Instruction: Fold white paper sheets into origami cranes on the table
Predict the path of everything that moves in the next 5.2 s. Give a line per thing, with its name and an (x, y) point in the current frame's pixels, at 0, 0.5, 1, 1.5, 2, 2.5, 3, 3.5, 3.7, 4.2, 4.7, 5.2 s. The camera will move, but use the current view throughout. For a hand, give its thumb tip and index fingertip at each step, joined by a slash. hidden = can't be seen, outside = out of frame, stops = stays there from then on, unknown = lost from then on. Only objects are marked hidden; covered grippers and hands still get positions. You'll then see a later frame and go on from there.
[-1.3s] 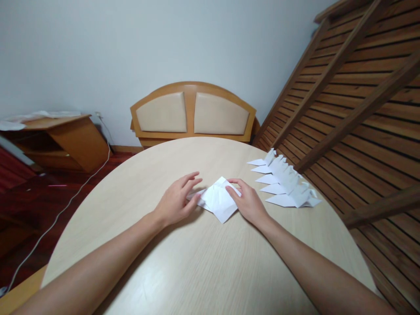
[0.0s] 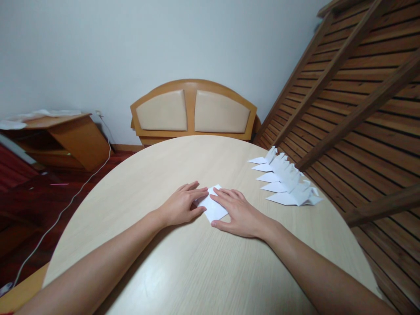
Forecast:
partly folded white paper sheet: (213, 202) (210, 201) (210, 200) (210, 200) (210, 196) (208, 194) (206, 191) (210, 198) (211, 198) (211, 200) stops
left hand: (204, 209)/(211, 193) (194, 194)/(193, 178) (195, 194)/(195, 179) (202, 203)/(211, 192) (208, 206)/(206, 207) (203, 200)/(206, 195) (203, 198)/(206, 196) (207, 209)/(209, 206) (209, 210)/(209, 205) (210, 217)/(209, 203) (214, 226)/(213, 201) (211, 219)/(217, 204)
right hand: (213, 225)/(208, 196) (209, 230)/(205, 199) (208, 228)/(205, 198) (209, 221)/(206, 200) (214, 205)/(211, 201) (214, 201)/(208, 193) (216, 226)/(215, 197) (223, 198)/(220, 190) (222, 198)/(218, 192) (231, 201)/(218, 198) (226, 201)/(218, 205) (222, 201)/(216, 190)

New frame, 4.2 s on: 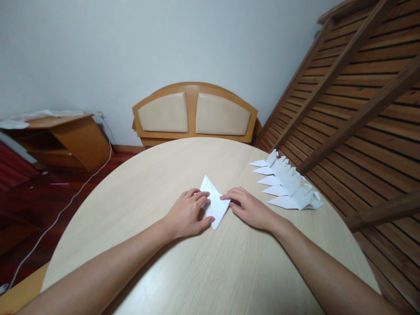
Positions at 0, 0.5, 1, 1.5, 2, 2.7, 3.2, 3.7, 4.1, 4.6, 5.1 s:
left hand: (212, 220)/(211, 205) (215, 229)/(215, 204) (213, 221)/(219, 206) (215, 222)/(224, 206) (214, 221)/(225, 206) (214, 221)/(224, 204) (214, 221)/(225, 206) (215, 221)/(223, 205) (214, 221)/(222, 205) (217, 219)/(222, 194) (212, 209)/(214, 190)
right hand: (233, 203)/(220, 201) (228, 204)/(220, 208) (224, 204)/(217, 192) (222, 205)/(217, 190) (218, 232)/(213, 192) (223, 198)/(219, 188) (224, 197)/(218, 192) (228, 203)/(218, 201) (234, 201)/(226, 203) (219, 206)/(214, 191) (223, 207)/(219, 198)

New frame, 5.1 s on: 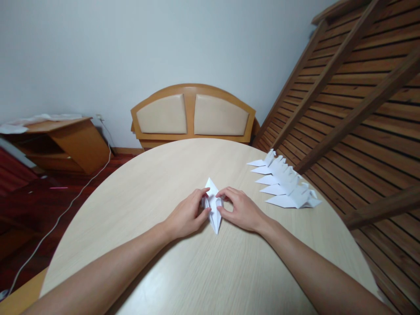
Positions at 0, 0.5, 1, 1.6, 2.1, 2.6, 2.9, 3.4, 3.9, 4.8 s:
partly folded white paper sheet: (213, 205) (214, 206) (215, 207) (216, 211) (219, 214) (220, 217) (221, 219) (221, 218) (216, 209) (216, 204)
left hand: (209, 209)/(211, 191) (203, 214)/(211, 193) (203, 205)/(210, 194) (205, 197)/(205, 202) (208, 202)/(209, 203) (210, 207)/(214, 206) (213, 208)/(216, 204) (209, 201)/(206, 208) (206, 199)/(207, 200) (207, 203)/(205, 186)
right hand: (220, 207)/(216, 199) (228, 208)/(222, 207) (228, 200)/(225, 199) (222, 197)/(227, 204) (221, 198)/(222, 202) (218, 201)/(214, 202) (218, 199)/(215, 201) (208, 218)/(212, 184) (212, 218)/(210, 212) (217, 209)/(216, 200)

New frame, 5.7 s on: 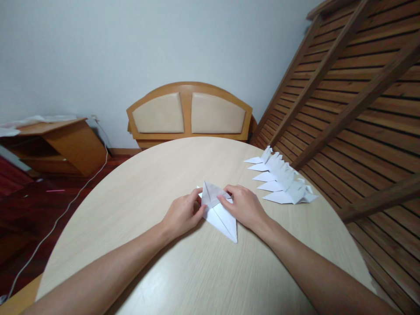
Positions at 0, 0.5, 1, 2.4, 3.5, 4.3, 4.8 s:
partly folded white paper sheet: (218, 210) (220, 218) (218, 220) (212, 230) (207, 214) (209, 196) (210, 195)
left hand: (205, 206)/(207, 193) (207, 209)/(209, 204) (206, 203)/(208, 203) (207, 199)/(208, 203) (190, 193)/(189, 184) (204, 207)/(203, 190) (201, 204)/(209, 189)
right hand: (220, 195)/(224, 199) (218, 193)/(220, 194) (217, 189)/(214, 191) (208, 204)/(211, 206) (205, 232)/(203, 210) (203, 227)/(203, 197) (206, 234)/(202, 200)

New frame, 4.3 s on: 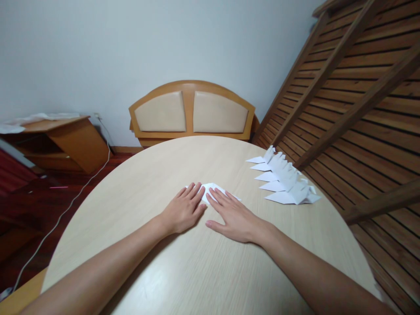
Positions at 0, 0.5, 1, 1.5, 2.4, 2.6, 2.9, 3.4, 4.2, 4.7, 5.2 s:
partly folded white paper sheet: (211, 195) (212, 194) (211, 196) (211, 200) (211, 198) (210, 198) (211, 198) (208, 193) (213, 191) (216, 196) (218, 202)
left hand: (206, 205)/(205, 189) (203, 203)/(211, 188) (204, 205)/(210, 190) (206, 208)/(211, 192) (205, 202)/(206, 204) (204, 201)/(205, 201) (202, 203)/(212, 202) (199, 211)/(206, 193) (209, 213)/(213, 195) (210, 220)/(216, 205) (213, 230)/(220, 209)
right hand: (205, 226)/(205, 196) (208, 232)/(204, 198) (212, 228)/(205, 204) (208, 220)/(207, 194) (214, 203)/(214, 205) (216, 199)/(213, 200) (218, 199)/(212, 202) (207, 226)/(208, 193) (214, 227)/(214, 195) (225, 196)/(223, 198) (222, 195)/(218, 195)

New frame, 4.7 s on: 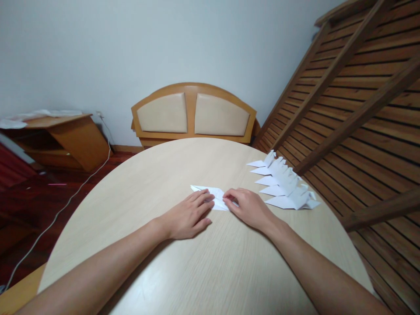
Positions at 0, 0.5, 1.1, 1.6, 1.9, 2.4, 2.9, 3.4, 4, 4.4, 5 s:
partly folded white paper sheet: (217, 199) (218, 205) (219, 207) (215, 203) (213, 200) stops
left hand: (210, 222)/(217, 208) (213, 233)/(221, 211) (214, 229)/(221, 211) (212, 221)/(219, 205) (210, 215)/(213, 197) (209, 211)/(213, 193) (209, 213)/(214, 194) (208, 210)/(207, 192) (208, 210)/(208, 191) (206, 209)/(211, 194) (206, 201)/(212, 198)
right hand: (226, 199)/(223, 200) (222, 198)/(218, 198) (222, 200)/(214, 195) (220, 209)/(213, 198) (217, 214)/(209, 199) (208, 228)/(206, 199) (213, 220)/(213, 193) (215, 216)/(211, 197) (217, 210)/(209, 203) (219, 203)/(211, 201) (219, 206)/(210, 200)

